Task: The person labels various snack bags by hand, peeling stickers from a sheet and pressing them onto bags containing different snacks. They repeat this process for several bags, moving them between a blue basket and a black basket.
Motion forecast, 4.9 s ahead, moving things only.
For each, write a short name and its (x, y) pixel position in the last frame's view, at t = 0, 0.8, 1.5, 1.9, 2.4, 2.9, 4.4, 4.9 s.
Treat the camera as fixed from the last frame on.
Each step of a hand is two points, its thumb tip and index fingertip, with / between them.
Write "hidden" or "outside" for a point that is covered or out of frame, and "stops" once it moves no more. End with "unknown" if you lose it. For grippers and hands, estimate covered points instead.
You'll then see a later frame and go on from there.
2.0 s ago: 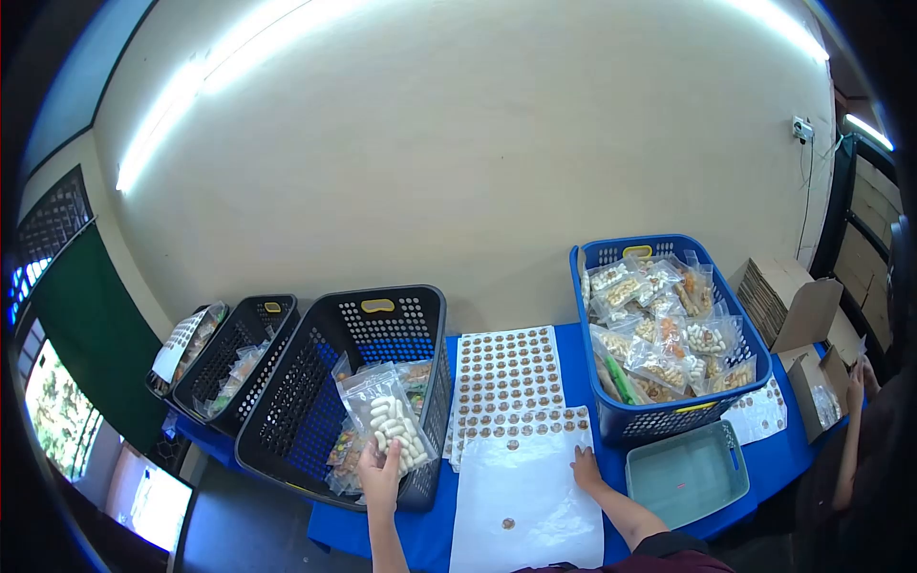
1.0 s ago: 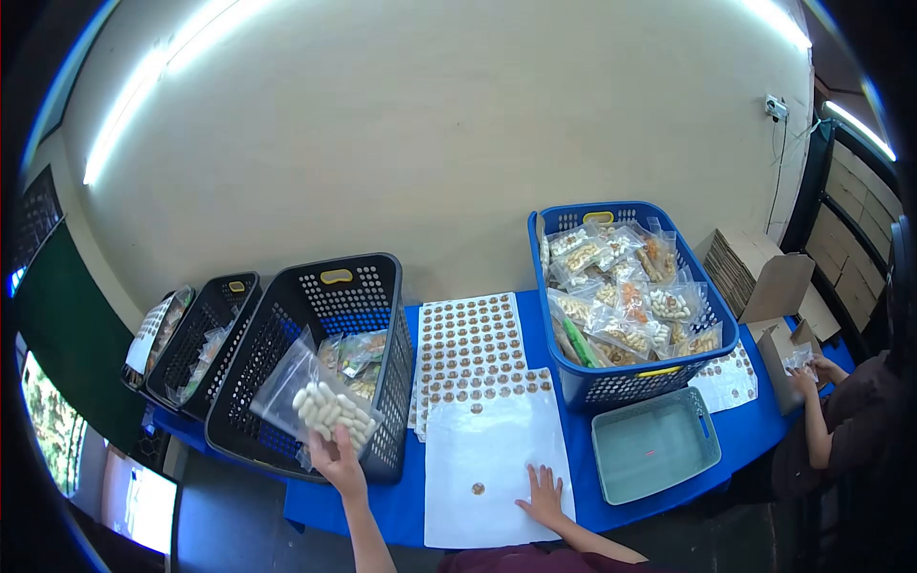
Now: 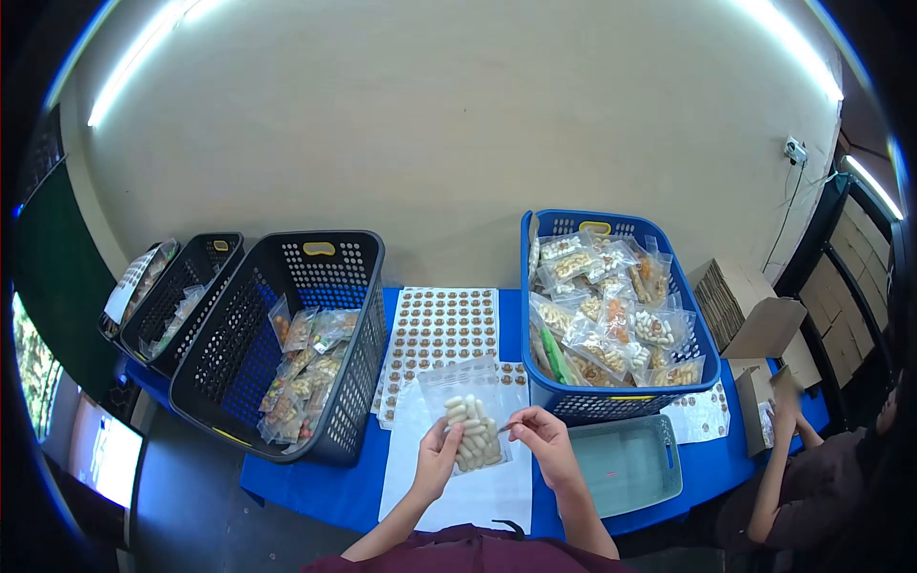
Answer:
clear bag of white snacks: (464, 418) (494, 417) (491, 416) (492, 419) (484, 422) (484, 425) stops
round brown sticker: (504, 428) (495, 426) (486, 427) (489, 432) (483, 434) stops
left hand: (458, 425)/(466, 418) (481, 424)/(489, 416) (488, 433)/(489, 415) (484, 436)/(487, 419) (477, 430)/(481, 421) (479, 435)/(482, 423) stops
right hand: (515, 428)/(513, 423) (505, 427)/(519, 407) (496, 423)/(502, 410) (497, 424)/(496, 422) (490, 427)/(491, 426) (490, 430)/(492, 427) (478, 444)/(479, 436) (487, 443)/(479, 434)

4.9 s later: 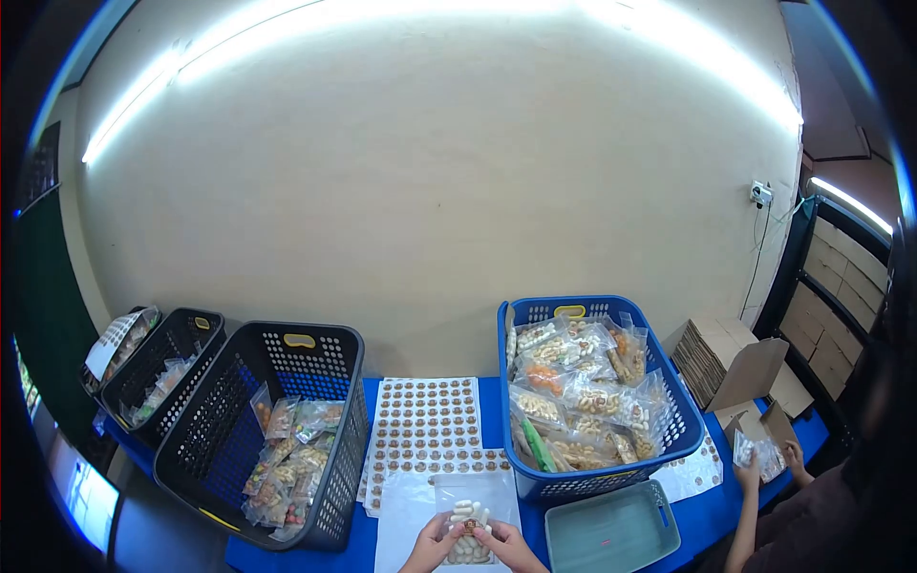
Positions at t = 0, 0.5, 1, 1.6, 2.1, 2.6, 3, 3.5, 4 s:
clear bag of white snacks: (468, 520) (489, 523) (474, 527) (478, 517) (486, 522) (472, 515) (460, 518) (446, 536) (424, 515)
round brown sticker: (468, 524) (486, 530) (475, 528) (479, 522) (488, 527) (473, 520) (455, 526) hidden hidden
left hand: (461, 525)/(464, 518) (485, 535)/(481, 529) (468, 525)/(469, 521) (469, 530)/(469, 525) (481, 536)/(482, 523) (460, 518)/(464, 519) (436, 497)/(444, 503) (444, 511)/(442, 515) (406, 482)/(409, 494)
right hand: (475, 532)/(467, 524) (492, 525)/(491, 521) (481, 525)/(477, 523) (476, 533)/(479, 513) (494, 524)/(487, 516) (475, 530)/(474, 518) (480, 532)/(486, 513) (460, 523)/(467, 522) (466, 544)/(471, 530)

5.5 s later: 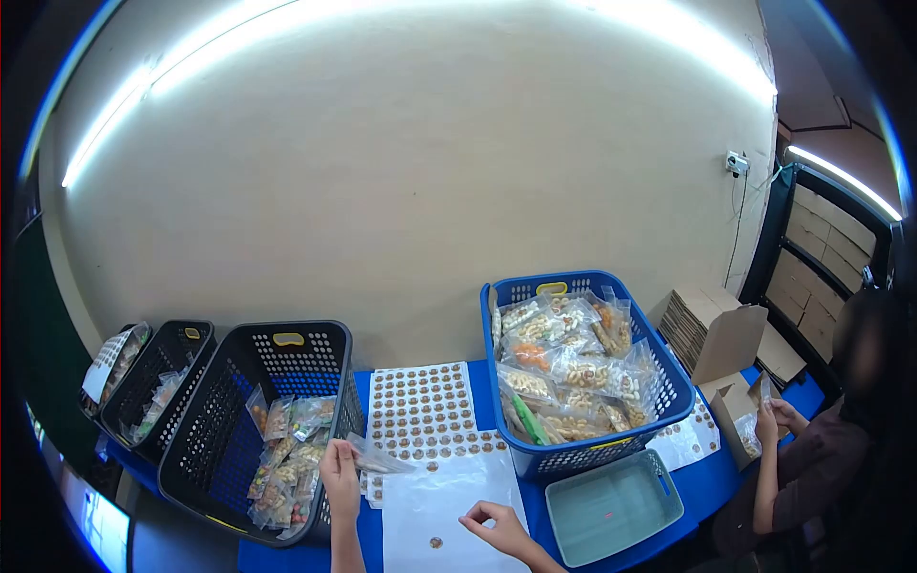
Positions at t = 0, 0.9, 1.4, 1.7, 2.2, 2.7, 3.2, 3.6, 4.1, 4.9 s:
clear bag of white snacks: (375, 458) (417, 477) (652, 356) (589, 381) (579, 390) stops
clear bag of green sticks: (526, 420) (526, 420) (526, 420) (526, 420) (612, 389) (618, 384) (547, 402) stops
round brown sticker: hidden (425, 481) (647, 364) hidden hidden hidden hidden hidden hidden hidden
left hand: (344, 442)/(356, 457) (419, 482)/(427, 474) (304, 465)/(302, 454) (312, 480)/(307, 470) (319, 482)/(310, 473) (322, 486)/(314, 476) (321, 490)/(315, 482) (313, 502)/(307, 488) (211, 483)/(200, 463) (250, 406)/(242, 382)
right hand: (459, 525)/(465, 521) (468, 504)/(480, 474) (648, 389)/(657, 378) (577, 404)/(594, 375) (618, 401)/(616, 395) (626, 406)/(627, 400) (586, 403)/(597, 391) (563, 445)/(570, 429) (424, 554)/(439, 534) (372, 519)/(404, 501)

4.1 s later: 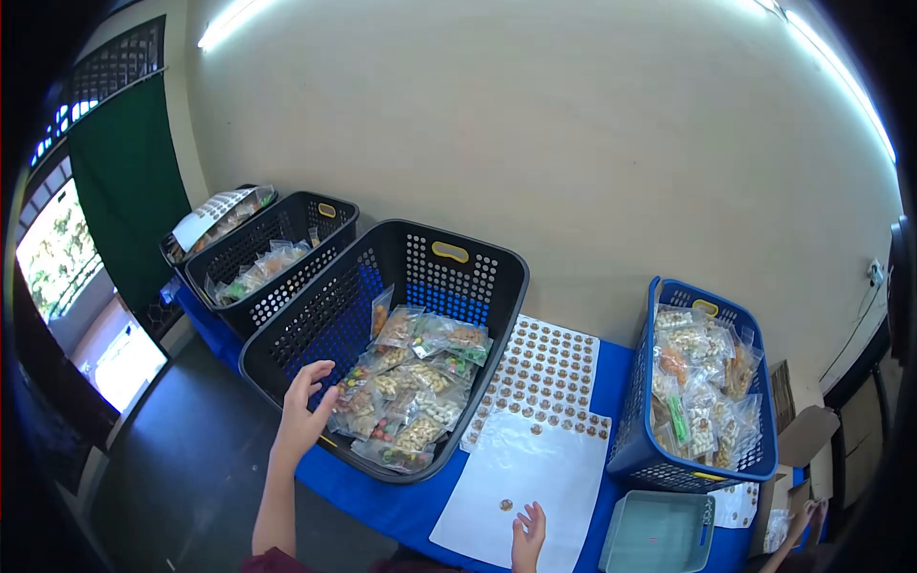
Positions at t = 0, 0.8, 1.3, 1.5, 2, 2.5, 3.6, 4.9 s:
clear bag of orange balls: (381, 312) (383, 306) (385, 301) (380, 307) (510, 308) (597, 517) (525, 482) (440, 422)
left hand: (335, 394)/(330, 367) (381, 307)/(381, 279) (378, 303)/(378, 305) (377, 300)/(375, 300) (478, 288)/(479, 285) (588, 518)/(592, 506) (533, 509)/(532, 498) (436, 450)/(431, 435)
right hand: (517, 521)/(538, 505) (494, 474)/(527, 463) (524, 529)/(543, 513) (533, 529)/(546, 517) (560, 521)/(566, 513) (580, 541)/(588, 525) (543, 524)/(543, 509) (575, 454)/(594, 442)

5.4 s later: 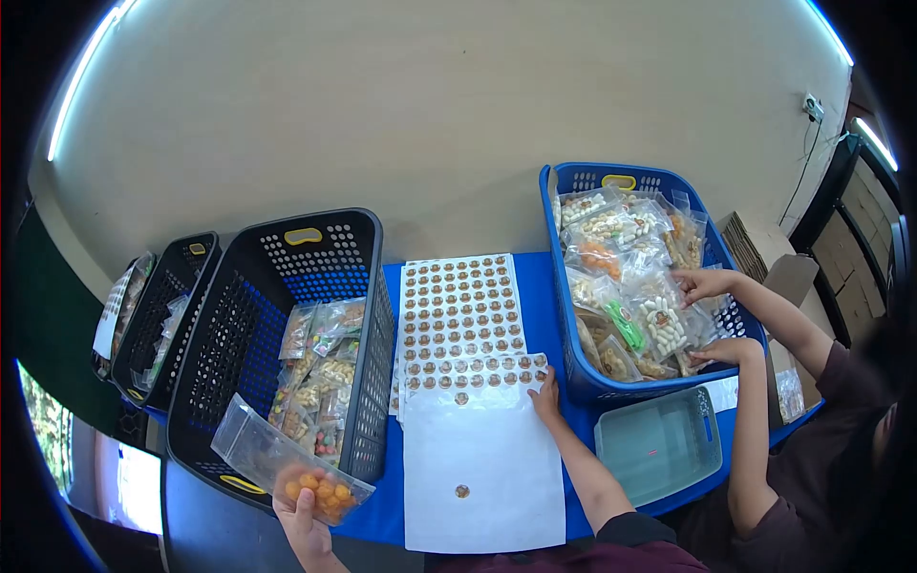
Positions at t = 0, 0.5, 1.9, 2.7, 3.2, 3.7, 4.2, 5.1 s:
clear bag of orange balls: (289, 464) (292, 465) (548, 496) (533, 476) (546, 475) (546, 470) (536, 456) (529, 445)
round brown sticker: (540, 375) (533, 399) hidden outside outside outside outside (607, 567)
left hand: (306, 489)/(298, 467) (306, 489)/(302, 468) (535, 506)/(549, 497) (528, 485)/(536, 471) (547, 499)/(546, 476) (540, 488)/(540, 475) (524, 474)/(528, 463) (521, 467)/(522, 454)
right hand: (528, 391)/(544, 371) (529, 402)/(533, 391) (570, 510)/(579, 488) (562, 481)/(583, 452) (560, 471)/(559, 468) (553, 468)/(558, 462) (553, 469)/(556, 458) (535, 462)/(534, 454)

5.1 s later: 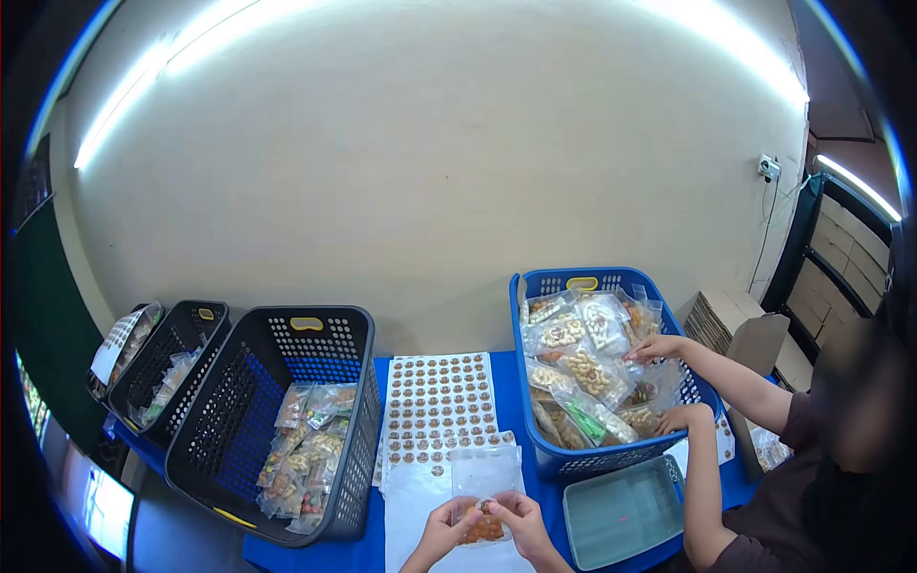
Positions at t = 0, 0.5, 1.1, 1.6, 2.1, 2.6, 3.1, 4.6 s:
clear bag of orange balls: (486, 496) (492, 497) (487, 496) (498, 510) (481, 501) (480, 504) (470, 503) (448, 508)
left hand: (478, 512)/(481, 505) (488, 510)/(489, 508) (477, 499)/(479, 501) (493, 522)/(495, 514) (474, 516)/(475, 508) (485, 524)/(483, 511) (460, 506)/(464, 507) (427, 488)/(425, 498)
right hand: (490, 508)/(490, 503) (496, 499)/(492, 498) (492, 508)/(488, 499) (498, 506)/(501, 502) (484, 520)/(493, 504) (486, 511)/(493, 496) (463, 519)/(482, 501) (489, 538)/(497, 534)

